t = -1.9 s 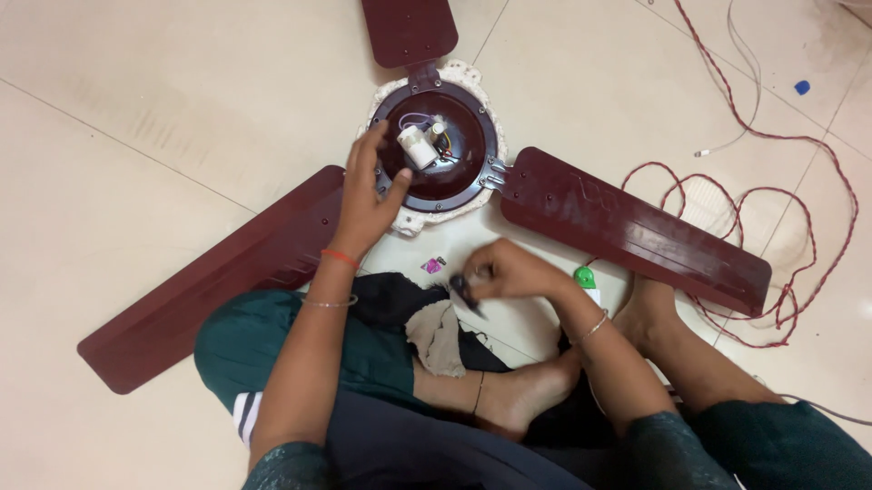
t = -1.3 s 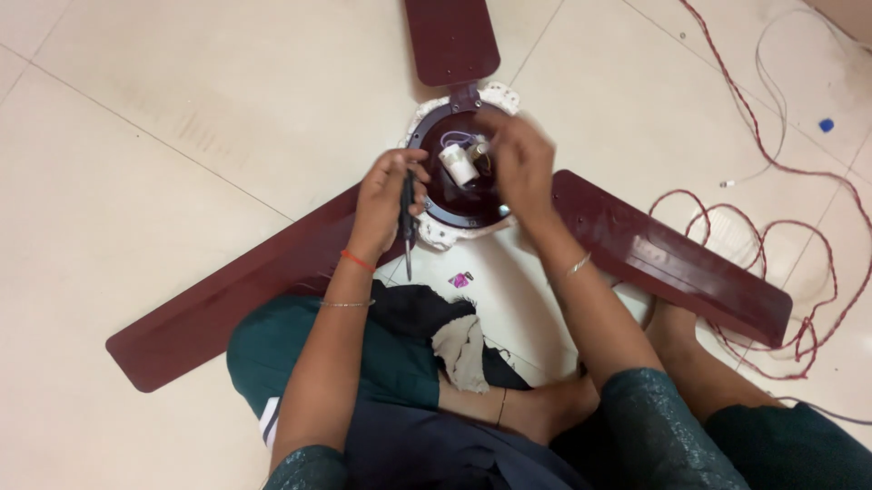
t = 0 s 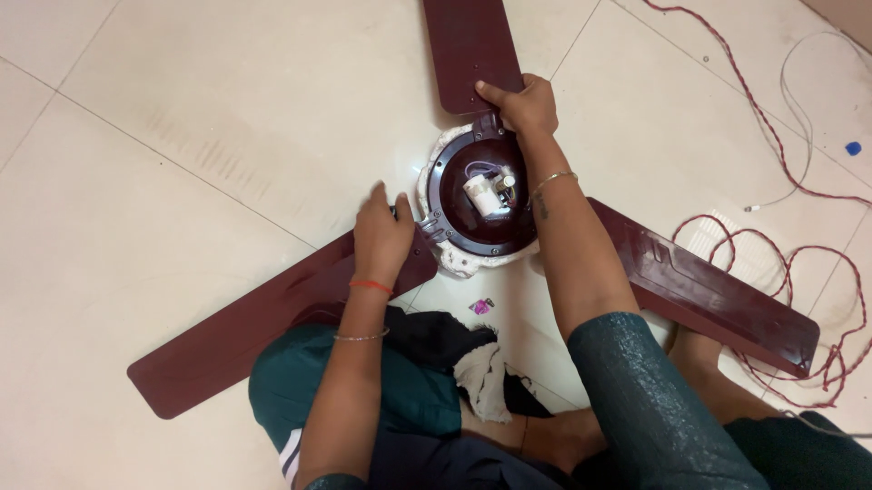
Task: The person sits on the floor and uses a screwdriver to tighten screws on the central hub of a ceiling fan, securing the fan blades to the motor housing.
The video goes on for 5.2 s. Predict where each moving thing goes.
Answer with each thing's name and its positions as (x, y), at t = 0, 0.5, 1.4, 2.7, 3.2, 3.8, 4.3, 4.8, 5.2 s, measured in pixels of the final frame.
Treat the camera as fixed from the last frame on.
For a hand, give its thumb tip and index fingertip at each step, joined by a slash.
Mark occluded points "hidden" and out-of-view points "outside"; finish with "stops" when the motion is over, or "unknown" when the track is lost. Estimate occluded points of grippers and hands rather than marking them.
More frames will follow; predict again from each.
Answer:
black-handled screwdriver: (395, 212) (399, 211) (401, 209) (400, 210) (401, 209) (402, 209) (386, 235) (388, 216) (387, 216)
maroon fan blade: (471, 48) (493, 44) (478, 46) stops
left hand: (404, 192)/(384, 183) (412, 207)/(398, 212) (413, 206)/(400, 211) (412, 205)/(400, 212) (413, 205)/(401, 210) (414, 204)/(401, 199) (364, 165)/(387, 174) (352, 176)/(369, 168) (353, 176)/(369, 169)
right hand: (477, 88)/(496, 94) (488, 81)/(509, 96) (479, 85)/(505, 91) (492, 115)/(487, 106) (485, 124)/(487, 120) (479, 131)/(481, 124) (478, 133)/(480, 125) (483, 129)/(481, 119) (486, 129)/(483, 123)

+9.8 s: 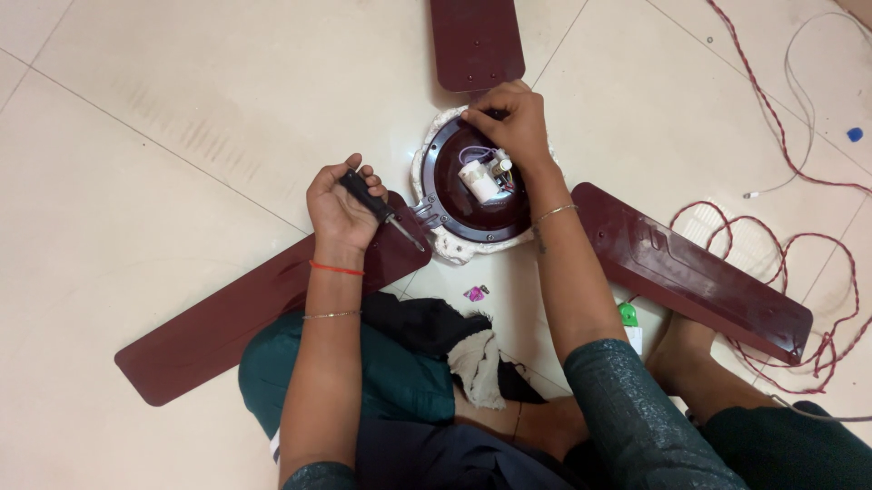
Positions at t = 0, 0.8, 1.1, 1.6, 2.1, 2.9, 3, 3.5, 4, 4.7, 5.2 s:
left hand: (342, 165)/(357, 159) (342, 164)/(357, 159) (342, 164)/(357, 159) (342, 165)/(357, 159) (342, 165)/(357, 159) (342, 165)/(357, 159) (342, 164)/(357, 158) (351, 165)/(360, 162) (388, 181)/(380, 189) (387, 187)/(378, 200) (386, 185)/(378, 198)
right hand: (468, 115)/(473, 111) (482, 124)/(471, 113) (476, 120)/(475, 109) (475, 121)/(472, 106) (472, 121)/(475, 104) (483, 117)/(475, 104) (483, 115)/(477, 101) (564, 73)/(554, 68) (491, 53)/(503, 76) (492, 49)/(507, 78) (490, 49)/(510, 70)

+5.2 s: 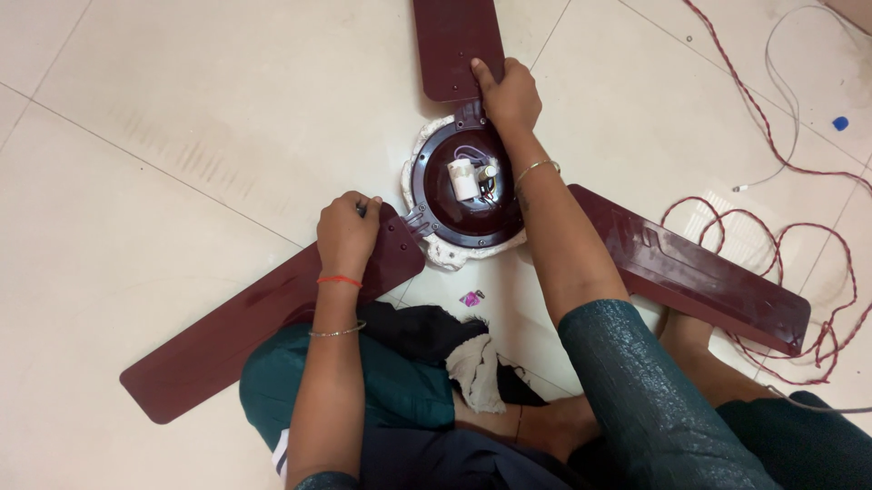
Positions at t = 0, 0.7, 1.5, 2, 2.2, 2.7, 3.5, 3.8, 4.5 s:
maroon fan blade: (456, 42) (451, 19) outside (448, 23) stops
right hand: (474, 62)/(495, 81) (482, 56)/(499, 72) (500, 62)/(504, 78) (524, 80)/(517, 57) (511, 77)/(504, 55) (455, 107)/(455, 99) (454, 114)/(449, 104) (453, 118)/(450, 105) (458, 107)/(462, 95)

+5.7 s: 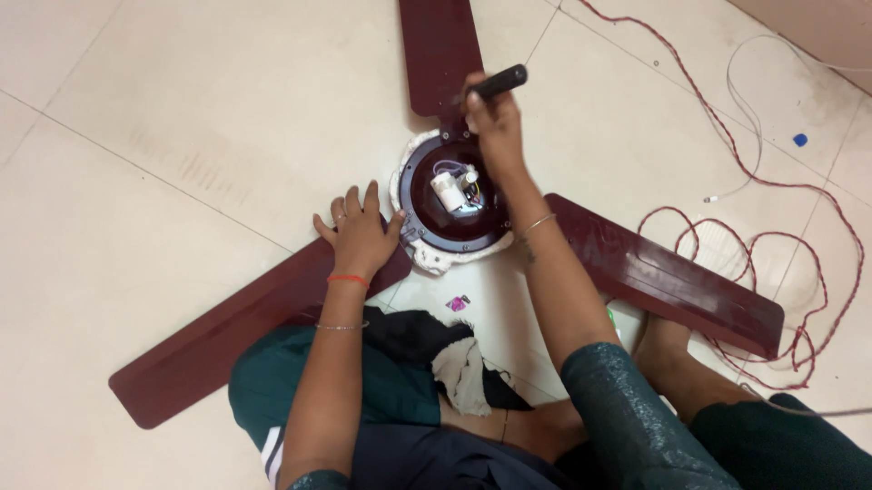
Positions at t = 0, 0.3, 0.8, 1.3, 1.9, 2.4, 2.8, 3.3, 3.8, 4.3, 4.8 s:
black-handled screwdriver: (490, 87) (504, 92) (482, 94) (482, 95) (480, 92) (453, 103) (438, 91) (452, 95) (461, 95) (457, 94) (463, 98)
right hand: (467, 92)/(472, 73) (490, 98)/(508, 78) (466, 104)/(482, 86) (465, 105)/(480, 83) (471, 105)/(483, 70) (442, 118)/(466, 49) (433, 99)/(439, 57) (454, 93)/(454, 59) (455, 88)/(463, 61) (450, 94)/(459, 54) (443, 87)/(469, 50)

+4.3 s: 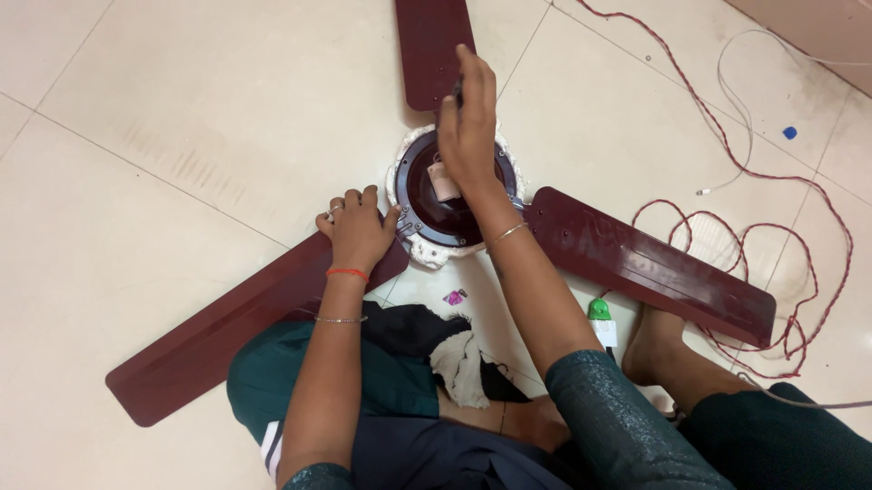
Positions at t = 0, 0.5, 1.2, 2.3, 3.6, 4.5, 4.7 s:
black-handled screwdriver: (456, 93) (462, 97) (460, 97) (463, 137) (463, 118) (461, 108) (461, 108)
left hand: (397, 211)/(374, 194) (397, 210)/(374, 193) (398, 210)/(376, 194) (398, 211)/(376, 192) (399, 218)/(364, 201) (399, 219)/(365, 219) (400, 220)/(366, 220)
right hand: (449, 93)/(458, 53) (442, 85)/(468, 49) (449, 92)/(461, 59) (446, 133)/(441, 122) (444, 128)/(448, 122) stops

